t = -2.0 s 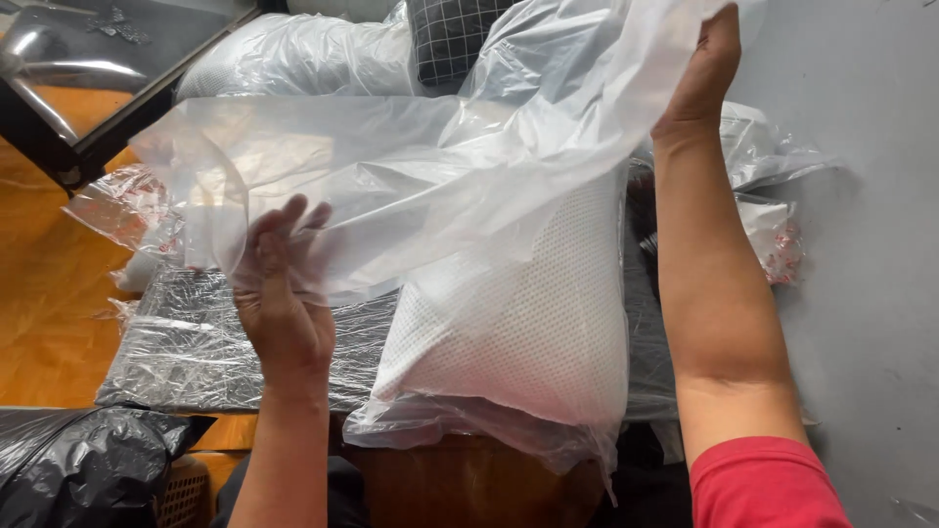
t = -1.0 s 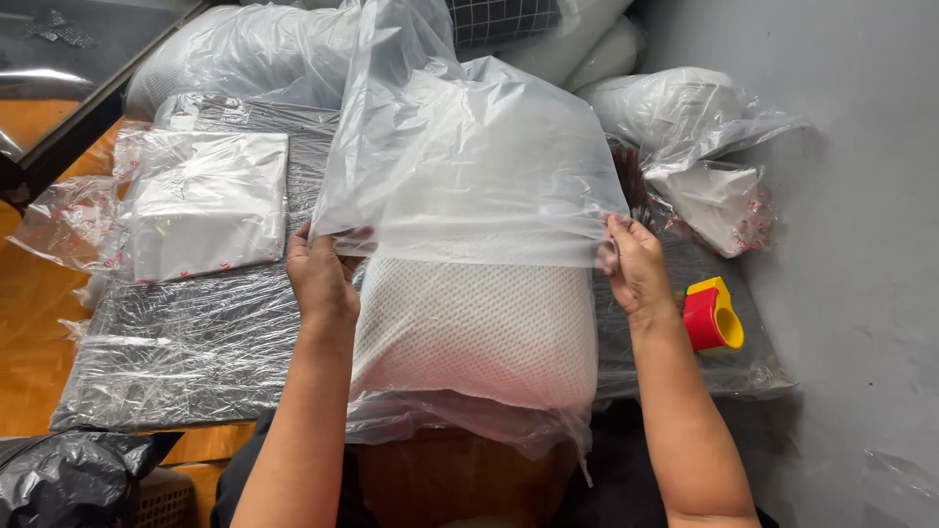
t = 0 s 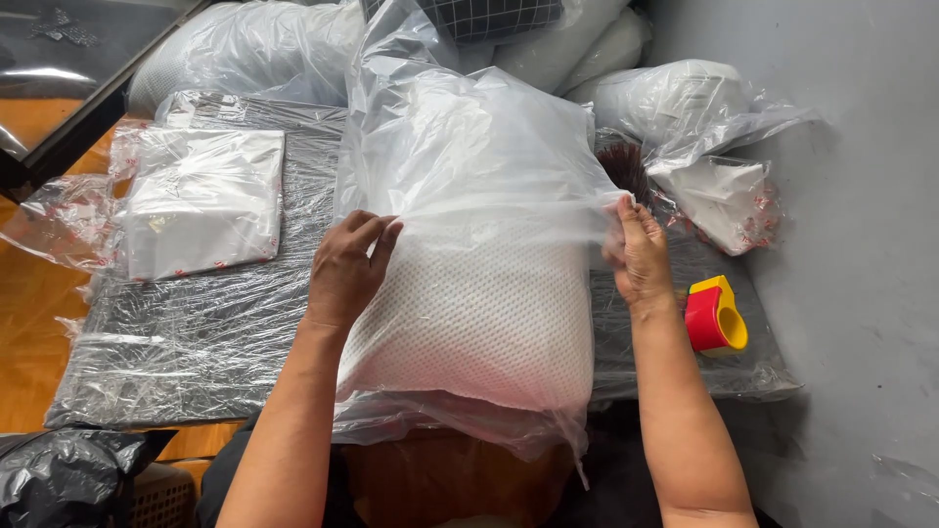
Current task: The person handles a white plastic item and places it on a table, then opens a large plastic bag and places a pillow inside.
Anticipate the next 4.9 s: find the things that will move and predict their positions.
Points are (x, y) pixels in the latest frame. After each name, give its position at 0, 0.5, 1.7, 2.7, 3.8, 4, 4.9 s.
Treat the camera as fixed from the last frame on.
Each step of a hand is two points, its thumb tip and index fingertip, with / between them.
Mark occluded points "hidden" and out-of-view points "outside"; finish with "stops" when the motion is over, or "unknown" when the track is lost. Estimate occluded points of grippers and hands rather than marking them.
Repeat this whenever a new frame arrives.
large translucent plastic bag: (469, 147) (470, 152) (442, 147) (426, 192) (471, 185) (454, 192) (443, 196)
white dotted pillow in clear wrap: (472, 257) (473, 255) (633, 291) (791, 400) (584, 514) (595, 486) (615, 426)
left hand: (400, 228)/(401, 226) (360, 197)/(358, 219) (336, 178)/(354, 212) (403, 191)/(387, 238) (450, 181)/(422, 210) (436, 261)/(394, 239) (397, 267)/(354, 253)
right hand: (626, 194)/(612, 213) (585, 234)/(578, 239) (708, 265)/(731, 263) outside (697, 504)/(700, 515) (697, 457)/(685, 471) (714, 383)/(707, 370)

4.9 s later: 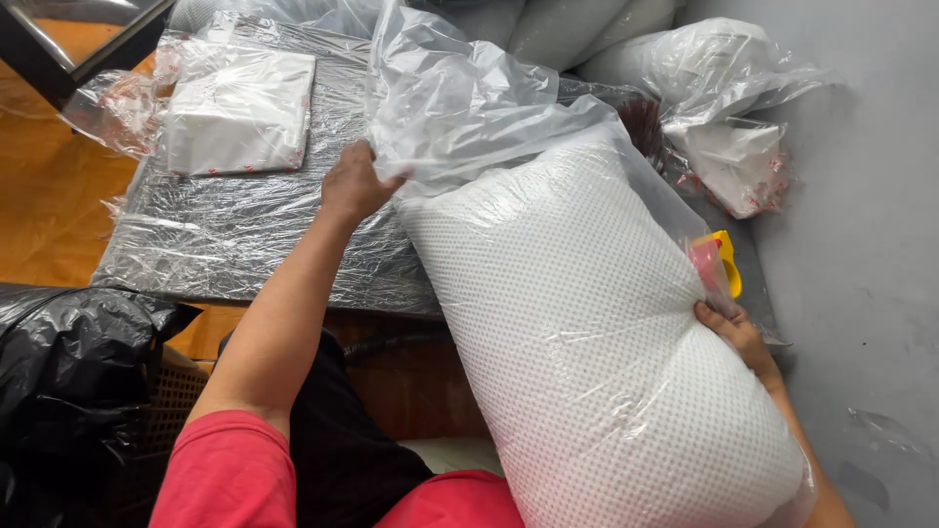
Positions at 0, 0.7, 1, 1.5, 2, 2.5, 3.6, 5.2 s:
large translucent plastic bag: (462, 110) (458, 101) (458, 94) (437, 84) (435, 77) (442, 89) (495, 97) (510, 224)
white dotted pillow in clear wrap: (602, 345) (596, 346) (599, 337) (589, 313) (588, 304) (566, 284) (566, 284) (517, 256)
left hand: (413, 174)/(374, 159) (412, 155)/(397, 161) (425, 175)/(404, 160) (398, 177)/(388, 159) (426, 179)/(417, 174) (448, 188)/(443, 178) (427, 171)/(424, 185) (381, 353)/(392, 355)
right hand: (699, 307)/(695, 299) (674, 252)/(675, 212) (430, 224)/(442, 192) (443, 203)/(456, 184) (448, 162)/(458, 153) (571, 96)/(561, 89) (645, 160)/(648, 157) (657, 414)/(667, 385)

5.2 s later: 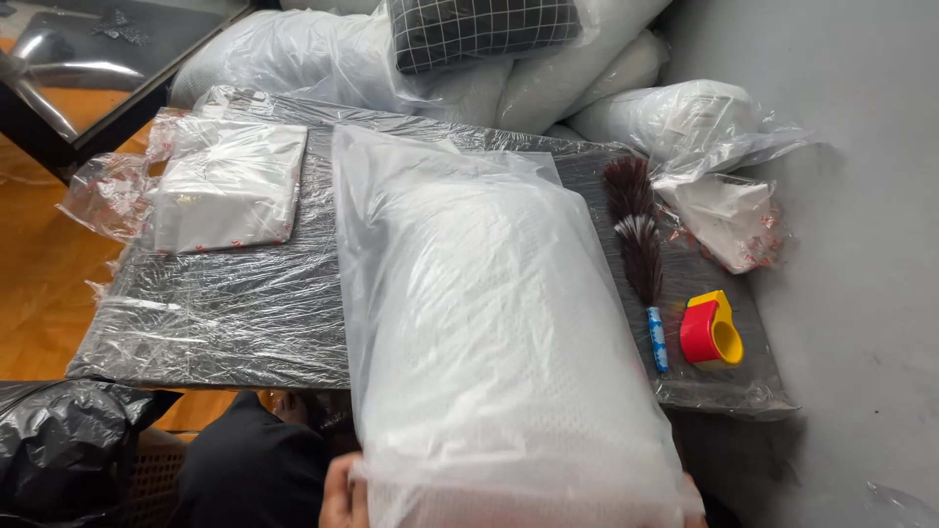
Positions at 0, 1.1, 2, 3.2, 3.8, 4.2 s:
large translucent plastic bag: (491, 308) (495, 265) (505, 231) (500, 226) stops
white dotted pillow in clear wrap: (499, 345) (500, 239) (532, 200) stops
left hand: (355, 465)/(368, 462) (436, 380)/(403, 314) (401, 333)/(381, 370) (396, 284)/(381, 271) (393, 286)/(363, 267) (389, 280)/(365, 259)
right hand: (655, 511)/(665, 473) (541, 386)/(600, 348) (594, 397)/(587, 406) (583, 340)/(585, 319) (602, 321)/(609, 321) (578, 333)/(593, 319)

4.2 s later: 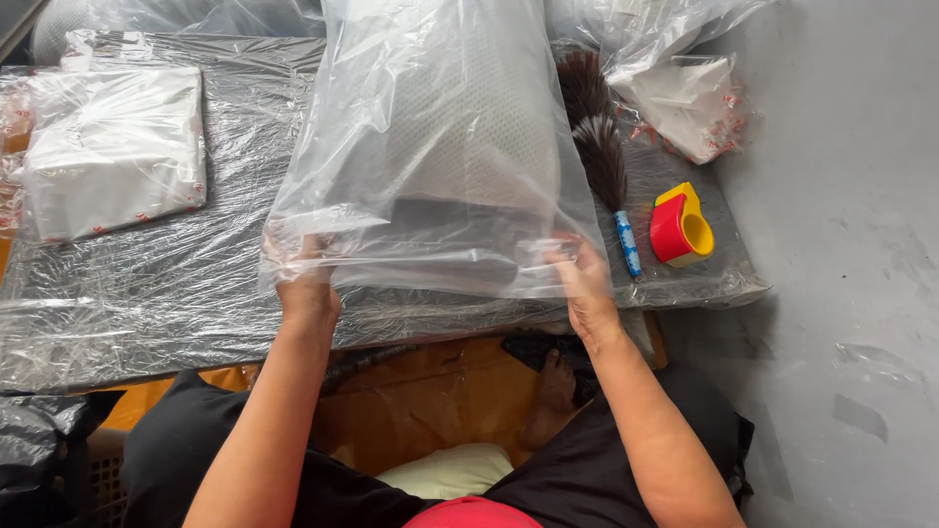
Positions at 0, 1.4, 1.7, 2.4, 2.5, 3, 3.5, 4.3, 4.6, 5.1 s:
large translucent plastic bag: (433, 154) (437, 153) (437, 155) (444, 154) (443, 153) (433, 171) (435, 185) (436, 169) (437, 163) (438, 161)
vacuum hose with grey nozzle: (359, 359) (359, 359) (359, 359) hidden hidden hidden hidden (502, 373) (531, 301) (536, 264)
left hand: (323, 230)/(291, 212) (343, 247)/(293, 222) (335, 252)/(298, 232) (459, 308)/(449, 283) (478, 310)/(477, 285) (491, 269)/(492, 268) (484, 267)/(479, 263) (477, 271)/(500, 253) (471, 269)/(489, 256) (477, 270)/(492, 259)
right hand: (540, 252)/(554, 234) (565, 237)/(574, 210) (546, 238)/(562, 206) (534, 242)/(564, 207) (544, 243)/(566, 212) (478, 282)/(509, 238) (533, 368)/(555, 369) (526, 405)/(526, 383) (556, 322)/(542, 291) (549, 280)/(542, 253)

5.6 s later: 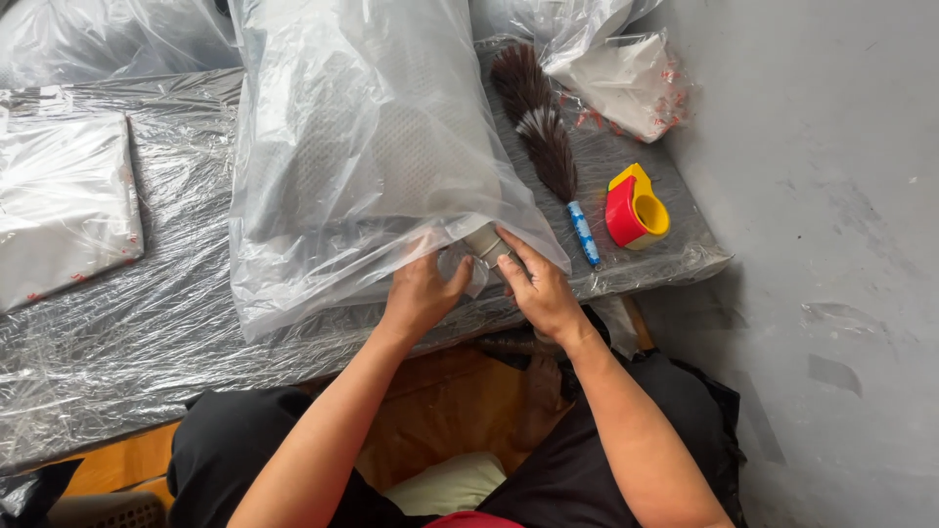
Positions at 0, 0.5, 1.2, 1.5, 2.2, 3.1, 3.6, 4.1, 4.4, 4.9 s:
vacuum hose with grey nozzle: (489, 246) (496, 238) (484, 268) (485, 254) (495, 255) (501, 257) (494, 254) (490, 255) (489, 250) (492, 245)
left hand: (478, 251)/(457, 235) (468, 222)/(458, 237) (469, 229)/(462, 229) (469, 226)/(464, 228) (468, 239)/(470, 235) (450, 233)/(455, 241) (471, 225)/(456, 213) (470, 240)/(465, 254) (470, 246)/(473, 242) (467, 242)/(464, 238)
right hand: (503, 257)/(496, 232) (512, 248)/(502, 226) (483, 279)/(482, 252) (484, 262)/(489, 221) (490, 259)/(496, 238) (497, 254)/(497, 226) (494, 264)/(494, 240) (494, 267)/(491, 235) (494, 261)/(491, 225) (497, 256)/(497, 225)

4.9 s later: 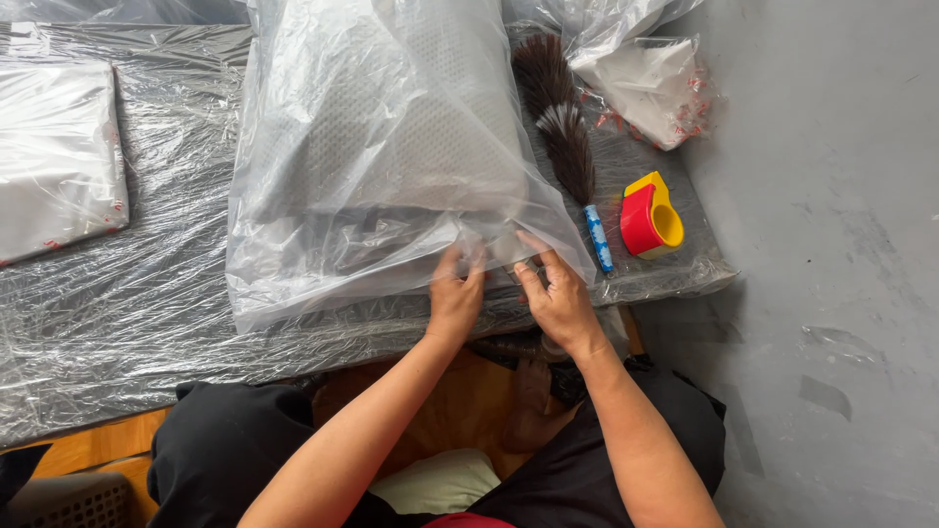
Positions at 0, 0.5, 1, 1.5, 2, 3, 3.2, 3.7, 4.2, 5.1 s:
vacuum hose with grey nozzle: (509, 249) (511, 252) (510, 251) (508, 248) (509, 251) (510, 255) (515, 262) (525, 263) (523, 260) (512, 263)
left hand: (484, 244)/(480, 239) (490, 242)/(475, 251) (486, 245)/(483, 246) (476, 246)/(476, 244) (481, 248)/(479, 234) (500, 242)/(484, 234) (494, 250)/(481, 253) (500, 256)/(490, 254) (499, 259)/(473, 247) (494, 246)/(483, 265)

